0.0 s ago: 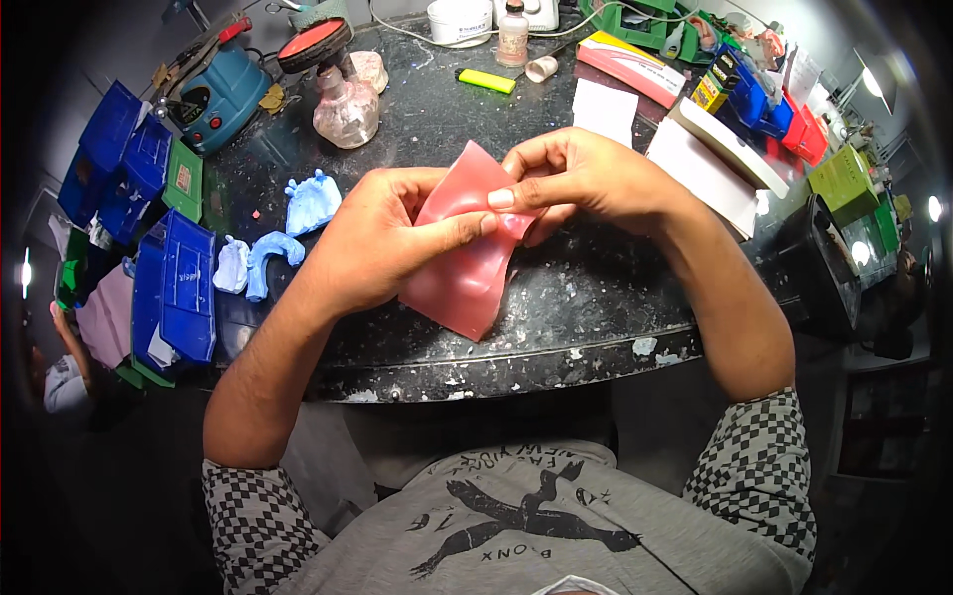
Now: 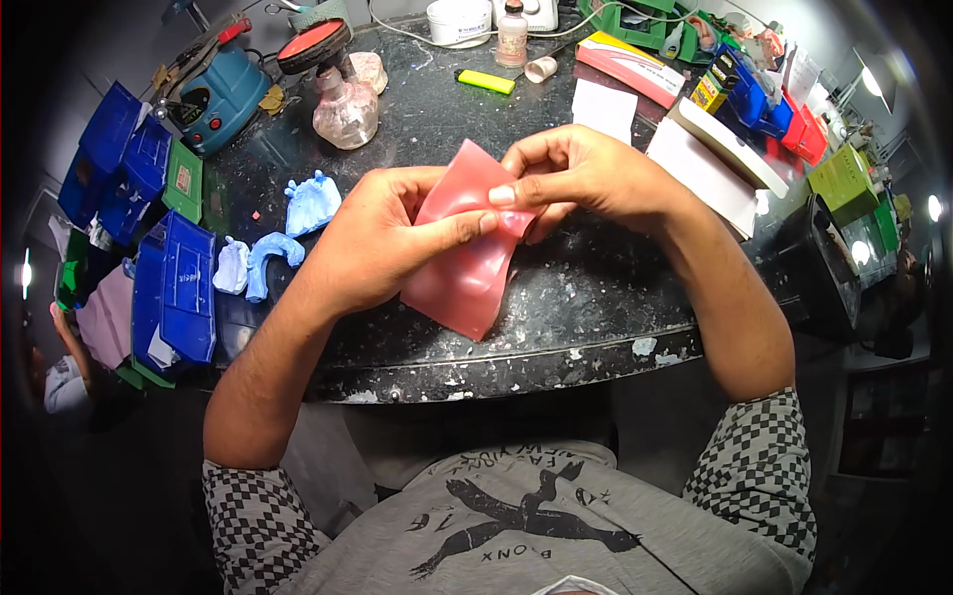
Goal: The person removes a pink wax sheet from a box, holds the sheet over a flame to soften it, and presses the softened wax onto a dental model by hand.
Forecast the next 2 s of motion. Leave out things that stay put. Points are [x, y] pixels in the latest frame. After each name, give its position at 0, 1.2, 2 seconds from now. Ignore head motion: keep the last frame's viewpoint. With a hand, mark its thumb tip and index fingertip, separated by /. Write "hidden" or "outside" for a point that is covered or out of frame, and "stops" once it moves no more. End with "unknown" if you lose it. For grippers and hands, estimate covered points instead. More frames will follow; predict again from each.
pink wax sheet: [465, 245] [467, 218] [464, 213]
left hand: [495, 224]/[495, 205] [483, 212]/[484, 196] [479, 206]/[476, 190]
right hand: [499, 196]/[505, 204] [491, 177]/[488, 176] [501, 169]/[490, 165]

